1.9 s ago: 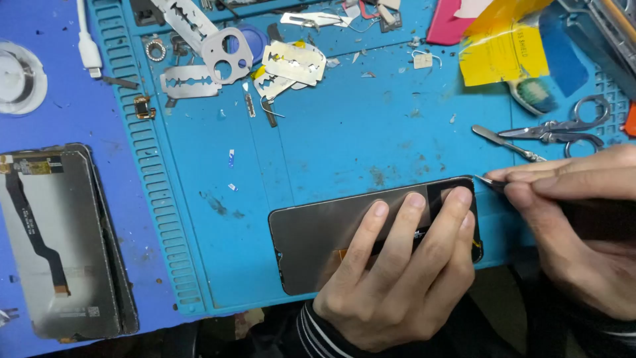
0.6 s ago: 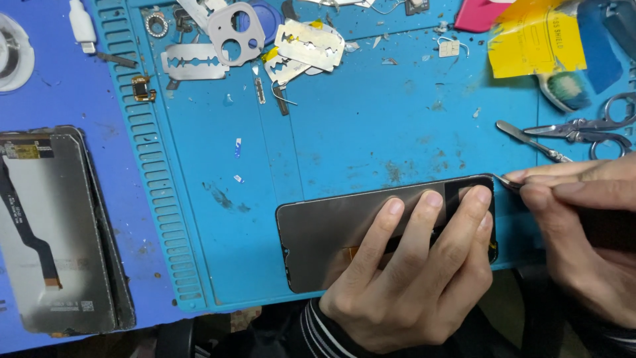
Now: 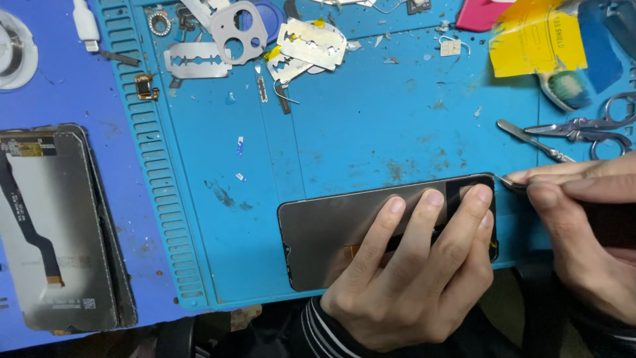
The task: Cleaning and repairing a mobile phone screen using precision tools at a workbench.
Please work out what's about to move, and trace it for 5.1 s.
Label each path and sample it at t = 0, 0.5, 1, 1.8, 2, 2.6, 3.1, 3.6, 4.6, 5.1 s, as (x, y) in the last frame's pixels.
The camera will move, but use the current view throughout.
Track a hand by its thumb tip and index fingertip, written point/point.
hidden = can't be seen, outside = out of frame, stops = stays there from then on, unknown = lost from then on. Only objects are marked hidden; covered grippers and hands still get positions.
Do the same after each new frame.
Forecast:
black-handled precision blade tool: (576, 203) (575, 202) (575, 198) (575, 188) (576, 189) (569, 192) (573, 177) (592, 162) (610, 162) (621, 162)
left hand: (495, 224)/(483, 220) (494, 222)/(479, 222) (492, 224)/(481, 219) (499, 225)/(482, 219) (499, 224)/(482, 218) (497, 220)/(481, 218) (498, 218)/(480, 220) (500, 214)/(483, 214) (509, 237)/(519, 207) (513, 210)/(510, 183)
right hand: (541, 177)/(556, 183) (531, 180)/(546, 184) (532, 178)/(552, 181) (542, 174)/(546, 173) (540, 172)/(540, 177) (535, 175)/(547, 185) (549, 169)/(538, 156) (568, 159)/(593, 159) unknown

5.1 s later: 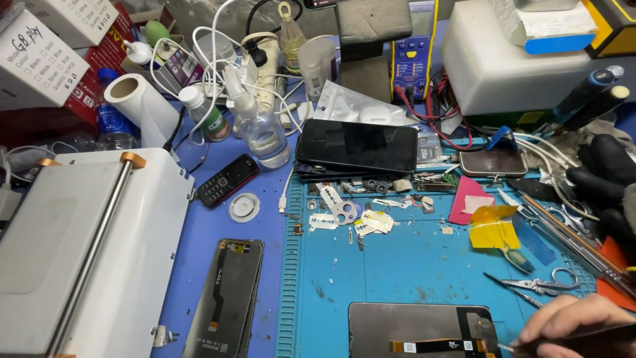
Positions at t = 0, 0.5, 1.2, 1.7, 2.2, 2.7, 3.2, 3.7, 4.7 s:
black-handled precision blade tool: (576, 337) (576, 321) (576, 328) (578, 324) (580, 327) (585, 337) (580, 348) (572, 351) (548, 334)
left hand: (494, 350)/(491, 336) (504, 357)/(496, 346) (502, 354)/(493, 343) outside/(496, 344) outside/(497, 345) outside/(495, 355) outside/(486, 355) outside/(486, 356) outside/(486, 342)
right hand: (543, 346)/(544, 329) (525, 332)/(529, 298) (518, 323)/(530, 316) (525, 328)/(542, 305) (528, 324)/(548, 317) (535, 334)/(557, 333) (541, 333)/(538, 338) (538, 341)/(551, 349) (517, 335)/(526, 327)

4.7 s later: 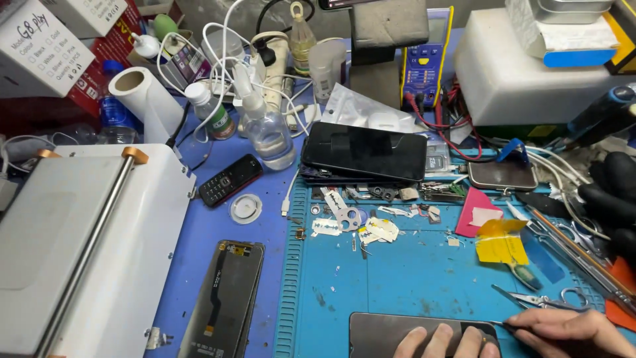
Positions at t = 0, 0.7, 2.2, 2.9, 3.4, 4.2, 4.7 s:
black-handled precision blade tool: (552, 336) (575, 333) (587, 327) (592, 339) (589, 336) (585, 345) outside
left hand: outside/(489, 341) (504, 357)/(492, 335) (503, 346)/(495, 338) outside/(500, 343) outside/(498, 343) outside outside
right hand: (519, 335)/(529, 328) (541, 334)/(557, 319) (528, 327)/(545, 315) (531, 326)/(551, 326) (529, 326)/(550, 324) (528, 330)/(557, 346) (526, 341)/(529, 355)

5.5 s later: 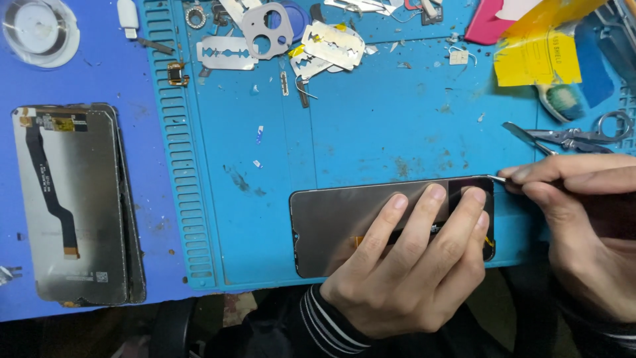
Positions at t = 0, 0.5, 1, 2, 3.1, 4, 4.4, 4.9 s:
black-handled precision blade tool: (574, 192) (570, 192) (569, 193) (571, 190) (565, 186) (571, 284) outside (587, 60)
left hand: (493, 230)/(475, 221) (488, 228)/(470, 219) (487, 225)/(468, 225) (489, 228)/(470, 220) (488, 226)/(467, 220) (486, 283)/(493, 269) (491, 343)/(467, 334) (508, 275)/(503, 267)
right hand: (536, 168)/(523, 184) (529, 167)/(517, 185) (541, 169)/(528, 190) (543, 167)/(545, 180) (535, 167)/(528, 180) (541, 287)/(570, 258) outside (569, 121)/(570, 104)

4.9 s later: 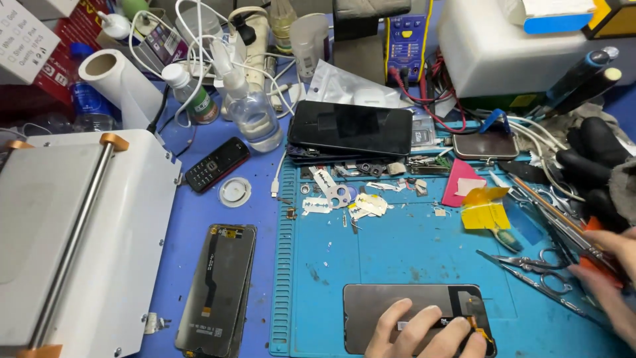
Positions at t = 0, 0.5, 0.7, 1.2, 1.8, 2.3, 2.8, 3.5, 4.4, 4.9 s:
silver metal scalpel: (537, 285) (539, 279) (605, 290) (570, 287) (535, 302) (521, 295) (529, 303) (522, 299) (530, 302) (517, 293)
left hand: (483, 344)/(476, 336) (479, 310)/(480, 298) (476, 308)/(477, 298) (474, 331)/(472, 310) (469, 320)/(466, 304) (468, 313)/(464, 303) stops
right hand: (566, 272)/(563, 259) (555, 296)/(559, 281) (590, 292)/(595, 280) (571, 286)/(576, 286) (524, 306)/(518, 306) (523, 309)/(516, 311) (530, 311)/(523, 316) (518, 309)/(511, 312) (533, 305)/(526, 306) (523, 309)/(510, 302)

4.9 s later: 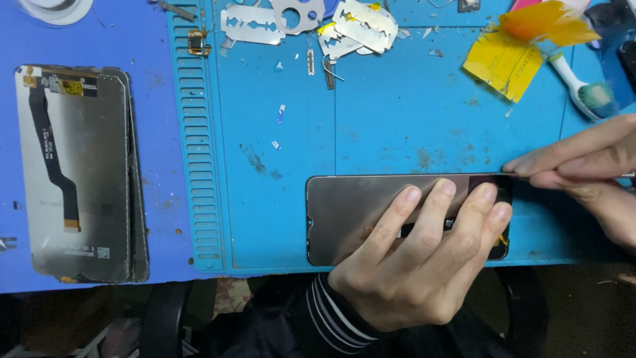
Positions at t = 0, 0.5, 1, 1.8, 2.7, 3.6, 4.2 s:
right hand: (547, 183)/(528, 171) (537, 173)/(526, 171) (563, 163)/(545, 165) (541, 172)/(526, 168) (533, 171)/(520, 169) (536, 175)/(518, 169) (530, 180)/(515, 171)

